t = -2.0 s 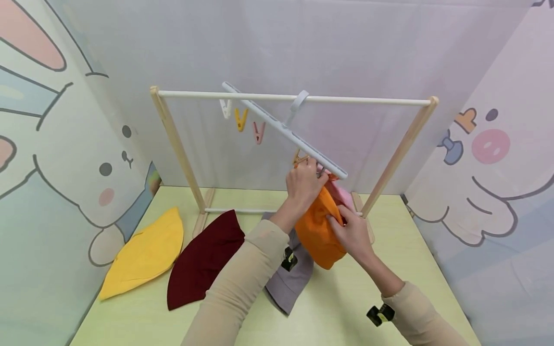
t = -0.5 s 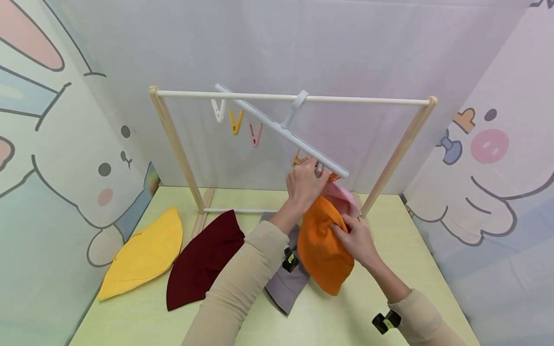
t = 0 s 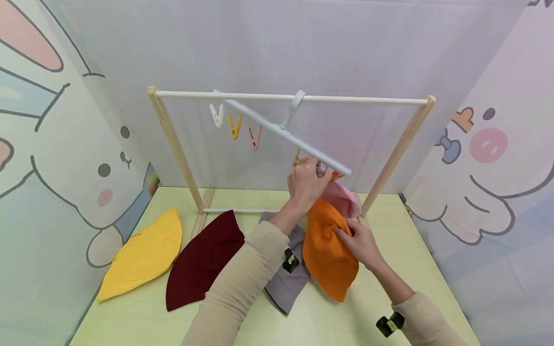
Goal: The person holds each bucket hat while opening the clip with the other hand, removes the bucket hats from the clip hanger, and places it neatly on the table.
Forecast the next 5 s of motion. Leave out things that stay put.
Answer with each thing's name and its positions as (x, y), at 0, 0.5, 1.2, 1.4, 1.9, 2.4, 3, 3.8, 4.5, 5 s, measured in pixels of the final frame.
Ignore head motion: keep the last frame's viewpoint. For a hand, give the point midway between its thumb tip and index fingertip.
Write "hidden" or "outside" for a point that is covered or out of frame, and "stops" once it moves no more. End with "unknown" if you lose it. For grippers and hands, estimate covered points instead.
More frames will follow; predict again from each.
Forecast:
orange bucket hat: (330, 250) (333, 255) (336, 258) (338, 258) (340, 259) (343, 262) (344, 263) (342, 269) stops
right hand: (338, 232) (343, 236) (355, 237) (359, 238) (366, 243) (370, 249) (373, 254) (376, 249) (378, 237) (379, 230)

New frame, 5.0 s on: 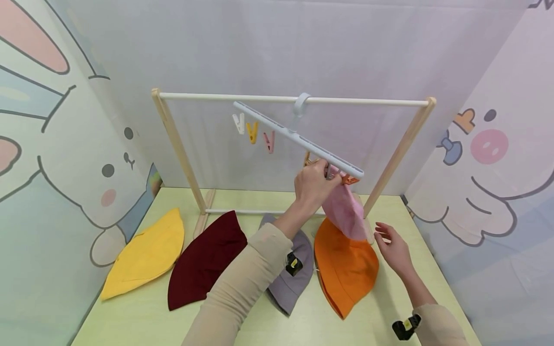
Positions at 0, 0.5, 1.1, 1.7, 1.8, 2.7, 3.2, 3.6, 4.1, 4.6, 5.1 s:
pink bucket hat: (345, 210) (345, 210) (345, 210) (339, 210) (339, 211) (334, 211) (336, 214) (340, 216) (340, 225) (340, 232) (336, 235)
left hand: (335, 174) (334, 174) (334, 174) (334, 174) (334, 174) (333, 176) (335, 176) (333, 175) (330, 175) (325, 177) (322, 177)
right hand: (380, 231) (376, 224) (368, 223) (362, 224) (360, 224) (361, 218) (371, 215) (377, 208) (377, 211) (374, 217) (371, 221)

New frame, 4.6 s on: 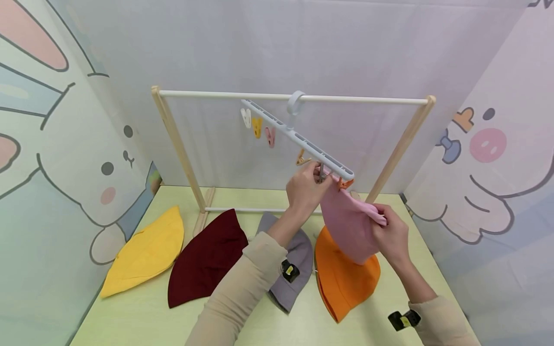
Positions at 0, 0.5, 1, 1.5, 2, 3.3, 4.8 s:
pink bucket hat: (351, 224) (350, 227) (350, 232) (349, 238) (348, 242) (351, 243) (369, 246)
left hand: (327, 174) (324, 174) (336, 182) (342, 187) stops
right hand: (376, 214) (373, 218) (370, 219) (367, 221) (364, 224) (369, 226) (394, 231)

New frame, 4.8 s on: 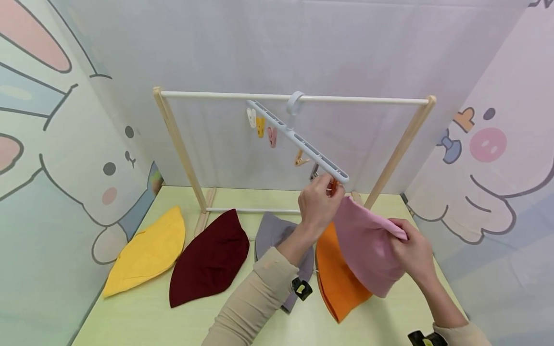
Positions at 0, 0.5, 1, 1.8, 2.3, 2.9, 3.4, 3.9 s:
pink bucket hat: (370, 246) (379, 243) (389, 243) (406, 250) (407, 257) (408, 259) stops
right hand: (394, 231) (408, 229) (420, 230) (436, 238) (437, 243) (437, 242) (441, 245) (443, 246)

